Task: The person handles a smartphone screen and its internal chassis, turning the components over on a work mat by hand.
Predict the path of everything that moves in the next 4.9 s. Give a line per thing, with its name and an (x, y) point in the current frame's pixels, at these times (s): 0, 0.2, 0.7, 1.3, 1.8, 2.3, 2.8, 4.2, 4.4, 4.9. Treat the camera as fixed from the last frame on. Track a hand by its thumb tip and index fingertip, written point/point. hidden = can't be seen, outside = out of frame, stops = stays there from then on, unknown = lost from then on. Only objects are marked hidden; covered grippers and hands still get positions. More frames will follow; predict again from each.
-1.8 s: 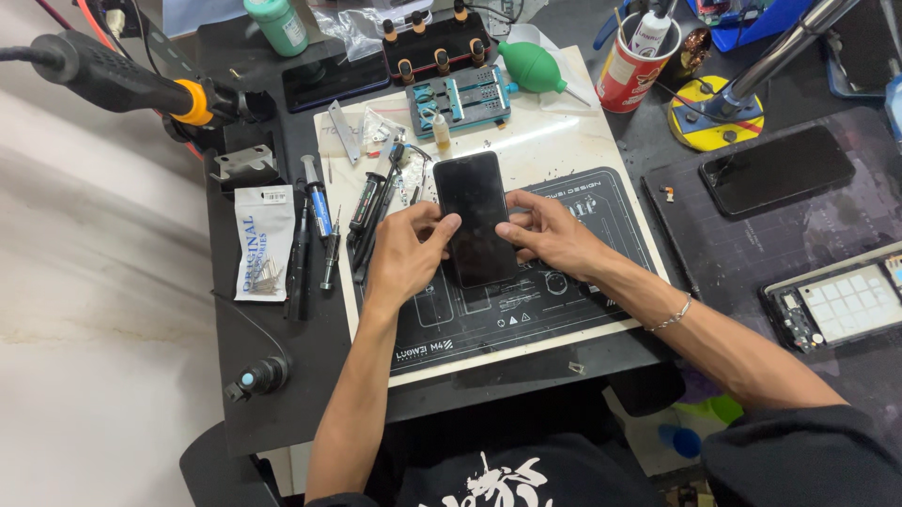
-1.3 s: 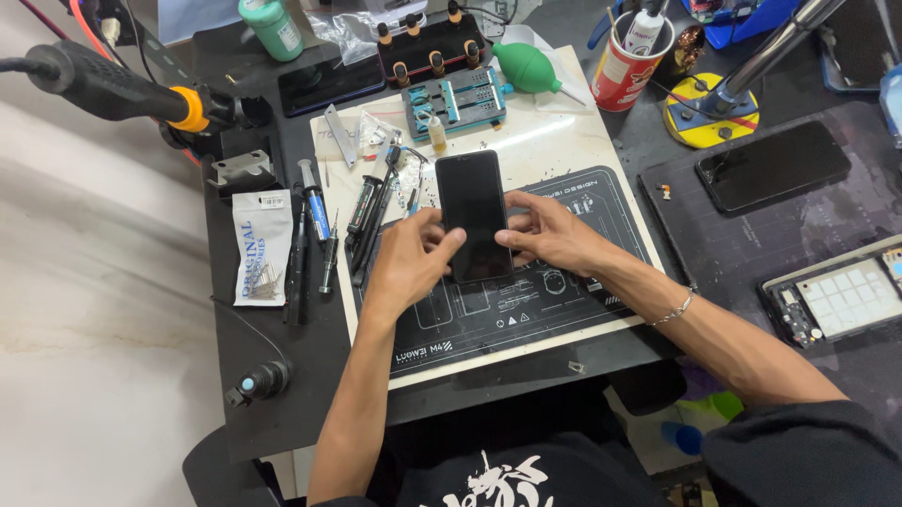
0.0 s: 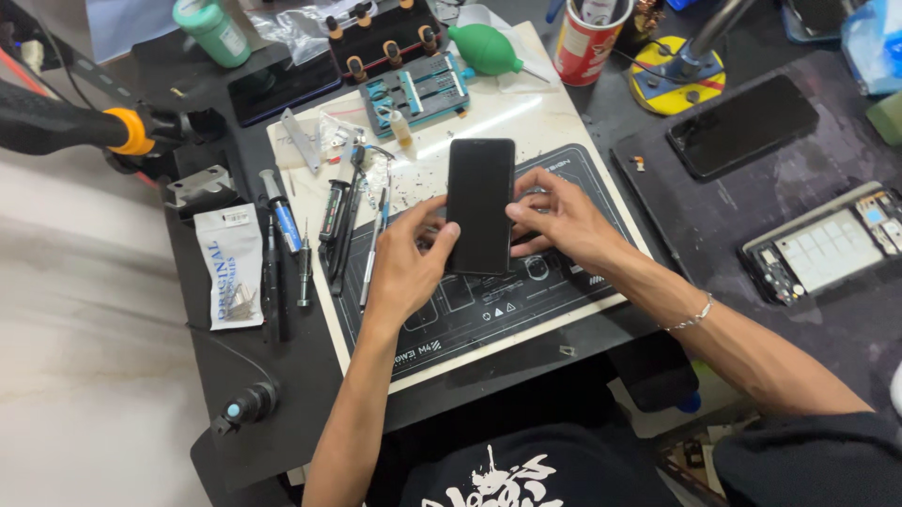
black smartphone screen panel: (481, 206) (514, 203) (605, 174) (667, 169) (740, 201) (752, 200) (749, 205) (762, 199) (764, 186) (764, 186)
left hand: (453, 226)/(446, 193) (486, 236)/(485, 189) (594, 185)/(601, 159) (674, 203)/(665, 140) (760, 244)/(766, 146) (765, 239)/(781, 160) (768, 243)/(779, 170) (756, 213)/(763, 185) (759, 211)/(756, 186) (798, 245)/(791, 227)
right hand: (512, 208)/(512, 199) (552, 212)/(552, 206) (679, 164)/(685, 137) (770, 157)/(774, 135) (866, 176)/(860, 167) (877, 187)/(891, 173) (870, 192)/(884, 176) (887, 200)/(901, 168) outside outside

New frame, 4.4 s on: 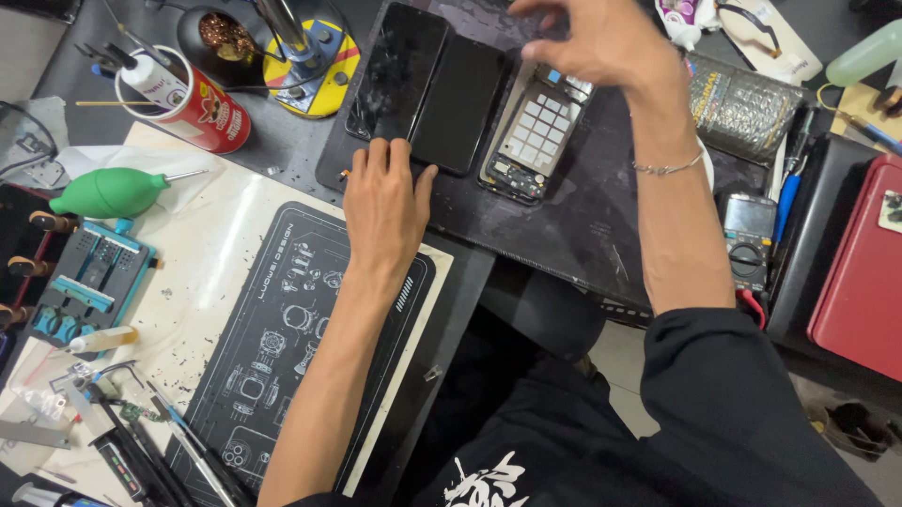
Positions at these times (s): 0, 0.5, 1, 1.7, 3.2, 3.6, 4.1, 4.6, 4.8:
smartphone internal chassis frame: (537, 132) (539, 135) (543, 142) (533, 137) (144, 408) (137, 437) (143, 434) (152, 428) (151, 429)
left hand: (432, 171)/(407, 158) (475, 181)/(459, 170) (497, 185)/(476, 165) (490, 184)/(470, 172) (209, 411)/(210, 407) (254, 426)/(226, 404) (225, 420)/(233, 407) (215, 414)/(208, 407) (216, 416)/(207, 408)
right hand: (531, 58)/(533, 16) (566, 76)/(569, 52) unknown

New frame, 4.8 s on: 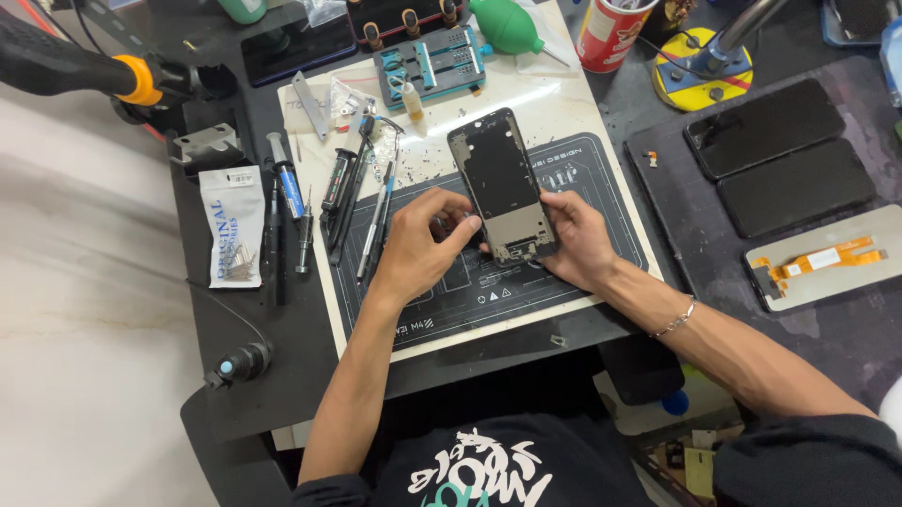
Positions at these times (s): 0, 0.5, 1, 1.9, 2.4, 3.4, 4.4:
smartphone internal chassis frame: (500, 186) (496, 189) (491, 192) stops
left hand: (475, 223)/(470, 212) (471, 242)/(465, 212) (468, 238)/(463, 212) (463, 231)/(461, 222) (470, 248)/(462, 219) (469, 239)/(463, 228) (471, 237)/(467, 229)
right hand: (546, 195)/(499, 201) (540, 193)/(495, 207) (531, 203)/(493, 196) (521, 209)/(485, 215) (518, 211)/(485, 219) (509, 220)/(481, 200) (510, 224)/(482, 195)

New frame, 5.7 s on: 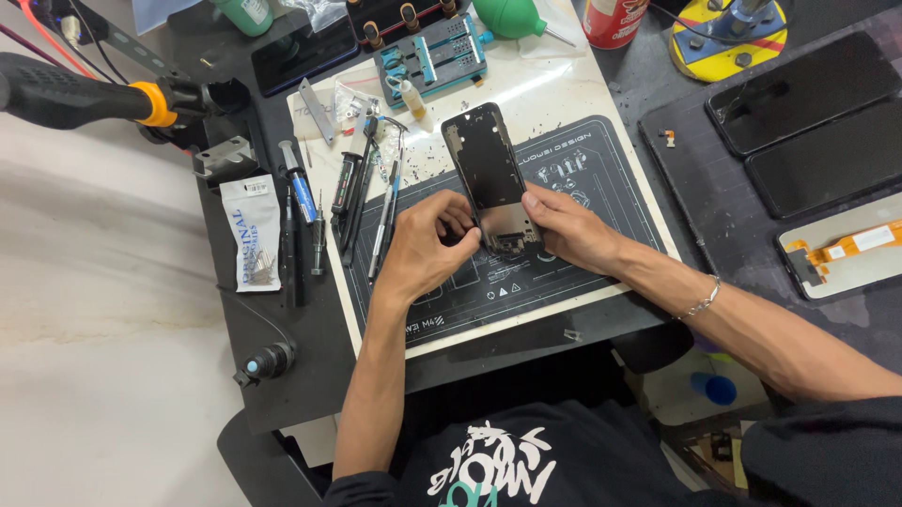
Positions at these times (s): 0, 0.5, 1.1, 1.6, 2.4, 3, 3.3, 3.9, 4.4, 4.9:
left hand: (476, 232)/(468, 216) (470, 220)/(470, 217) (476, 232)/(467, 218) (472, 221)/(471, 216) (475, 227)/(469, 213) (479, 238)/(469, 216) (480, 230)/(472, 217) (469, 215)/(467, 210) (467, 206)/(463, 197) (467, 209)/(463, 201)

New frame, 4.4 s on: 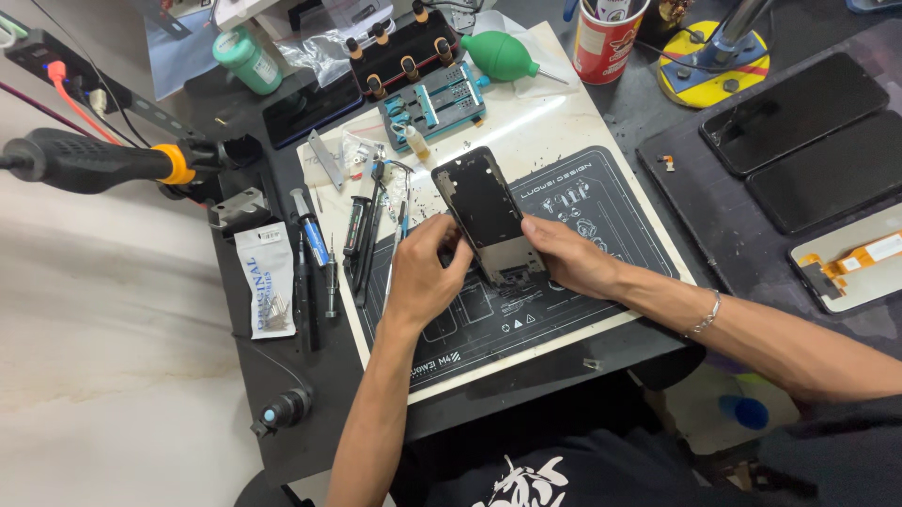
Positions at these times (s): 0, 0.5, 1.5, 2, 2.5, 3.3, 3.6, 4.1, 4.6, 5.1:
smartphone internal chassis frame: (488, 215) (492, 214) (488, 217) (491, 214) (499, 217) (502, 222) (503, 222) (499, 234) (497, 233) (494, 219)
left hand: (468, 238)/(463, 231) (468, 241)/(463, 234) (466, 241)/(462, 240) (458, 238)/(451, 232) (471, 246)/(460, 251) (474, 257)/(473, 258) (471, 257)/(470, 260) (473, 269)/(474, 270) (482, 275)/(479, 277) (474, 255)/(464, 255)
right hand: (526, 221)/(488, 225) (533, 212)/(489, 240) (527, 219)/(486, 241) (531, 214)/(488, 241) (540, 201)/(492, 233) (542, 197)/(493, 237) (540, 207)/(497, 242) (524, 225)/(491, 239) (522, 227)/(493, 240) (528, 233)/(486, 219)

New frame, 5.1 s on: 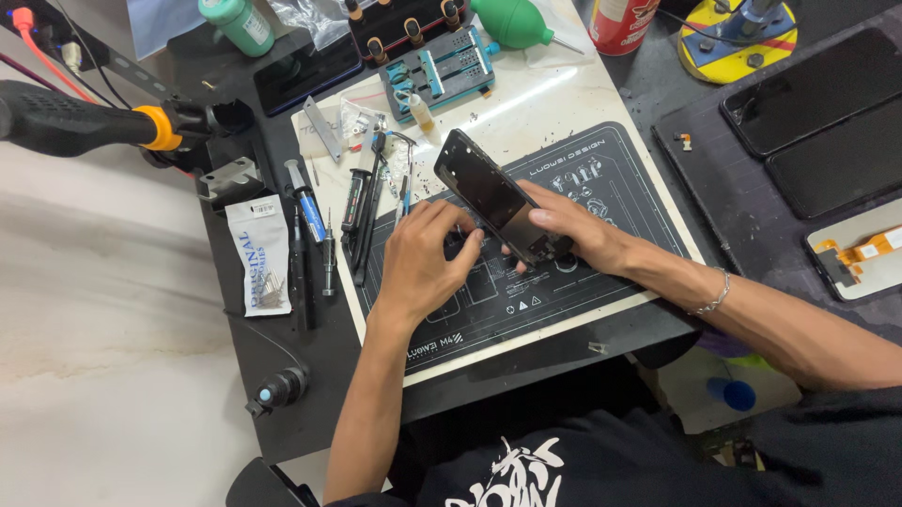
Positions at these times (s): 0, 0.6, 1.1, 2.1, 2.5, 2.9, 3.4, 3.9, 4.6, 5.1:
left hand: (476, 234)/(466, 234) (470, 220)/(468, 223) (475, 225)/(467, 223) (469, 214)/(462, 206) (481, 228)/(469, 179) (479, 227)/(472, 219) stops
right hand: (534, 213)/(490, 197) (530, 228)/(486, 205) (530, 231)/(484, 209) (531, 202)/(490, 200) (533, 203)/(494, 194) (534, 209)/(497, 183) (532, 219)/(500, 177) stops

